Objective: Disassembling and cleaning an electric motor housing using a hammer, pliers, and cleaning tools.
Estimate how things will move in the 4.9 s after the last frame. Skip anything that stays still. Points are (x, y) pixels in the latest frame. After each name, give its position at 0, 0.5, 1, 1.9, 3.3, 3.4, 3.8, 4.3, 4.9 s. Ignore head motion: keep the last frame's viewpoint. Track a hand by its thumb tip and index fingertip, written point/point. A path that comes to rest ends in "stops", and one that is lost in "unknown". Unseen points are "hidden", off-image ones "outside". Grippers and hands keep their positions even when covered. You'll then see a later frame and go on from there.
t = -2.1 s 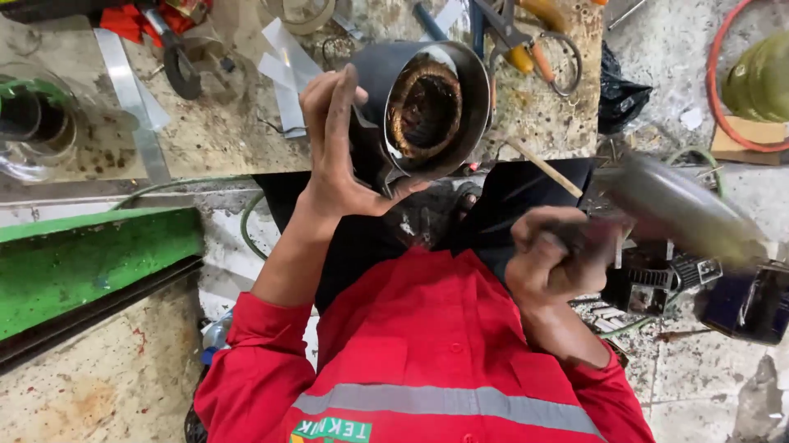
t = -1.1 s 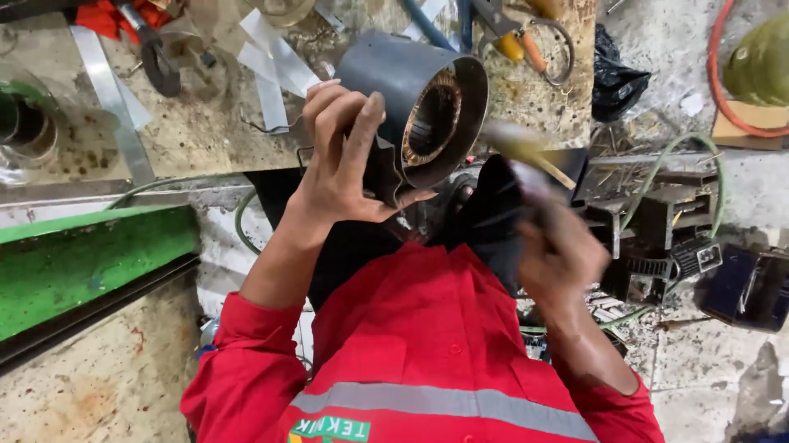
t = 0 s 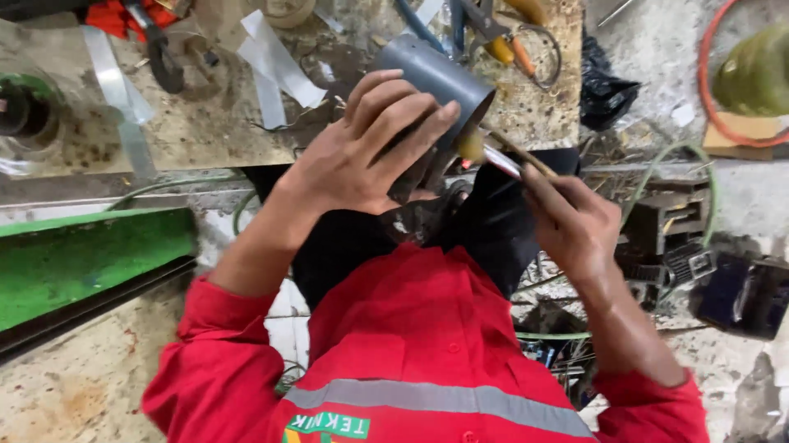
dark cylindrical motor housing with copper windings: (434, 98) (428, 120) (421, 111) (389, 121) (384, 72) (384, 64) (358, 55) (322, 56) (326, 73)
yellow-headed hammer with black grip: (518, 170) (537, 65) (546, 63) stops
left hand: (442, 200)/(450, 110) (412, 165)/(433, 152) (417, 193)/(423, 144) (371, 216)/(361, 171) unknown
right hand: (545, 188)/(536, 178) (553, 101)/(568, 72) (541, 94)/(559, 63) (457, 134)/(452, 102) (489, 132)/outside (411, 165)/(499, 29) (389, 117)/(391, 60) (424, 120)/(435, 105) (428, 127)/(413, 80)

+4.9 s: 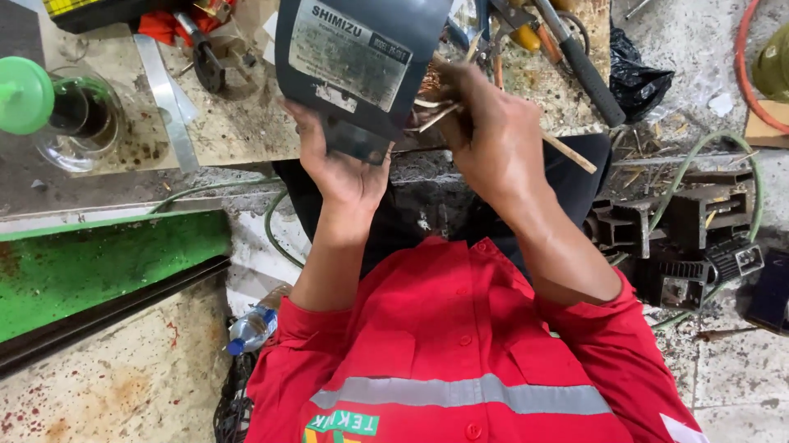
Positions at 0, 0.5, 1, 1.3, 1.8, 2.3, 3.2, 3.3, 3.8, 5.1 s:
dark cylindrical motor housing with copper windings: (357, 64) (395, 72) (371, 75) (388, 91) (391, 72) (390, 72) (421, 66) (429, 70) (429, 73) (436, 84)
left hand: (296, 113)/(314, 62) (331, 129)/(335, 91) (330, 134)/(296, 110) (319, 138)/(304, 126) (366, 131)/(323, 61) (380, 140)/(302, 69) (408, 126)/(349, 55) (422, 135)/(354, 63) (430, 136)/(354, 77) (245, 232)/(252, 265)
right hand: (456, 111)/(442, 65) (441, 132)/(446, 50) (489, 118)/(498, 81) (475, 137)/(469, 129) (465, 120)/(441, 97) (474, 119)/(494, 79) (461, 63)/(460, 20) (476, 66)/(470, 29) (473, 60)/(468, 14) (494, 94)/(499, 61)

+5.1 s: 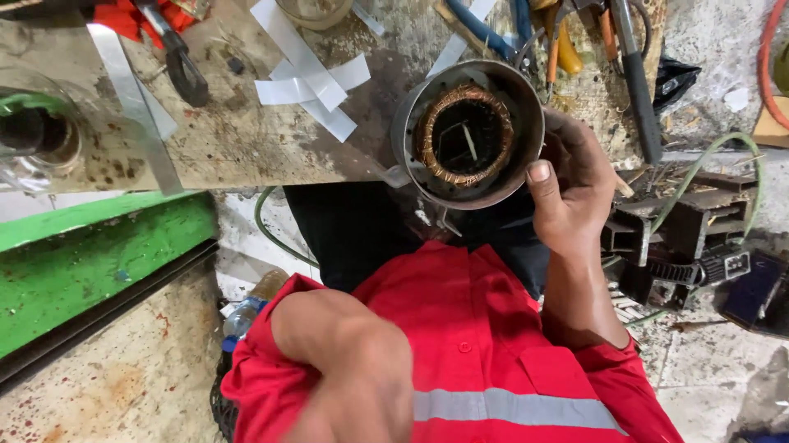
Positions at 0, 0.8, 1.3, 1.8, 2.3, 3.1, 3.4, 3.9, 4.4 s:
blue-handled cutting pliers: (503, 32) (503, 32) (522, 62) (541, 94) (562, 129) (632, 161) (591, 174) (569, 136) (532, 98)
left hand: (255, 376)/(266, 422) (332, 268)/(373, 241) (492, 217)/(442, 86) (496, 213)/(420, 77) (466, 221)/(418, 67) (457, 224)/(409, 89) (462, 214)/(428, 144) (460, 205)/(437, 166) (450, 193)/(433, 162)

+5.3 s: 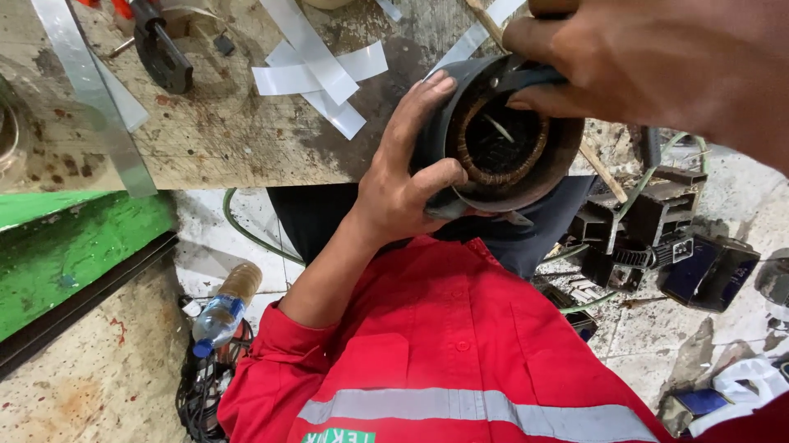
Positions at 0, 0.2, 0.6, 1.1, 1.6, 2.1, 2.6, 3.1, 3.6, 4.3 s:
blue-handled cutting pliers: (526, 76) (528, 73) (535, 71) (542, 69) (536, 80) (542, 71) (548, 79) (544, 88) (531, 88) (532, 100)
right hand: (522, 95)/(530, 39) (529, 88)/(539, 34) (537, 95)/(554, 37) (538, 96)/(514, 28) (510, 105)/(591, 68) (517, 96)/(578, 45) (537, 111)/(567, 69) (527, 108)/(593, 88) (517, 100)/(636, 58) (572, 103)/(609, 95)

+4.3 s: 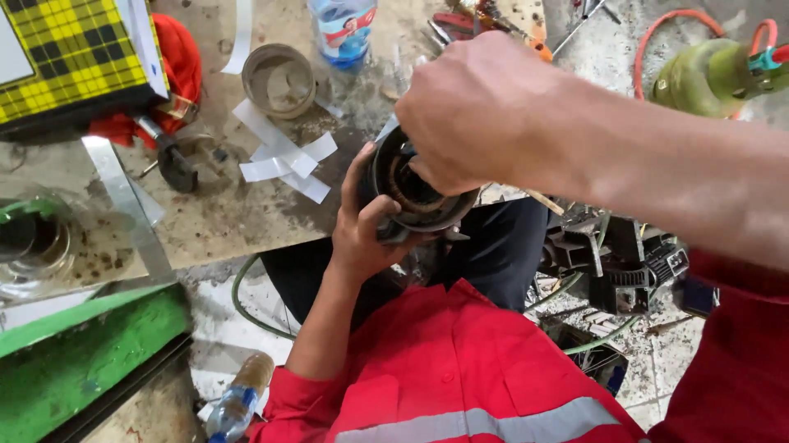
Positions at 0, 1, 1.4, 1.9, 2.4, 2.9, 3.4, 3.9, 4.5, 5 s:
dark cylindrical motor housing with copper windings: (419, 181) (422, 178) (422, 179) (420, 180) (417, 175) (414, 175) (418, 172) (435, 171) stops
blue-handled cutting pliers: (409, 148) (413, 147) (415, 147) (415, 149) (423, 149) (439, 152) (449, 161) (532, 116) (484, 115) (483, 115)
left hand: (431, 232)/(391, 204) (429, 231)/(393, 203) (424, 231)/(393, 206) (420, 237)/(389, 207) (422, 234)/(389, 208) (422, 228)/(392, 204) (427, 230)/(391, 204) (431, 241)/(402, 183) (423, 165)/(411, 159) (389, 169)/(399, 145)
right hand: (431, 143)/(460, 135) (419, 140)/(466, 128) (437, 144)/(447, 112) (442, 123)/(447, 118) (414, 161)/(437, 113) (436, 164)/(443, 123) (460, 176)/(455, 132) (511, 132)/(527, 77) (468, 125)/(486, 85) (474, 127)/(486, 86)

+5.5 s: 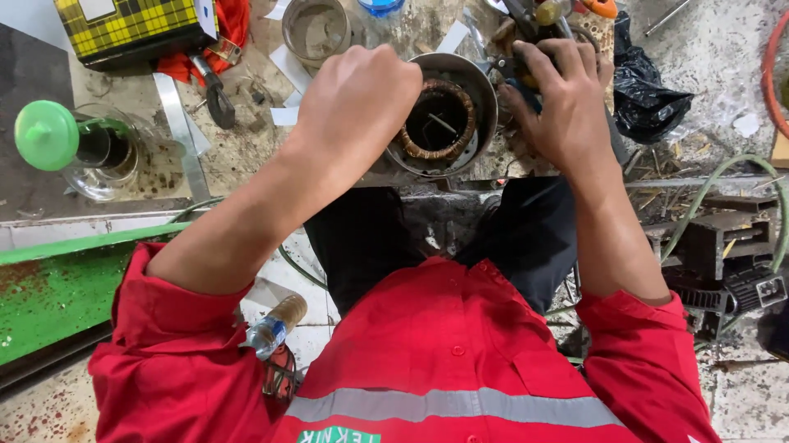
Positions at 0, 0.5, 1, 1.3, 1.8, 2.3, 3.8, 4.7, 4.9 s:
dark cylindrical motor housing with copper windings: (440, 117) (442, 121) (440, 125) (442, 123) (427, 124) (437, 127) (438, 138) stops
blue-handled cutting pliers: (518, 79) (524, 70) (505, 130) (503, 99) (501, 73) (469, 100) (395, 99) (411, 115) (409, 119)
left hand: (368, 98)/(378, 126) (385, 105)/(388, 123) (387, 87)/(395, 80) (398, 111)/(384, 79) (427, 193)/(393, 62) (444, 186)/(395, 86) (449, 194)/(391, 98) stops
right hand: (503, 88)/(521, 42) (508, 80)/(533, 34) (484, 137)/(488, 104) (485, 114)/(482, 83) (475, 88)/(485, 19) (473, 132)/(474, 59) (427, 95)/(424, 106) (428, 99)/(452, 87) (427, 101)/(432, 99)

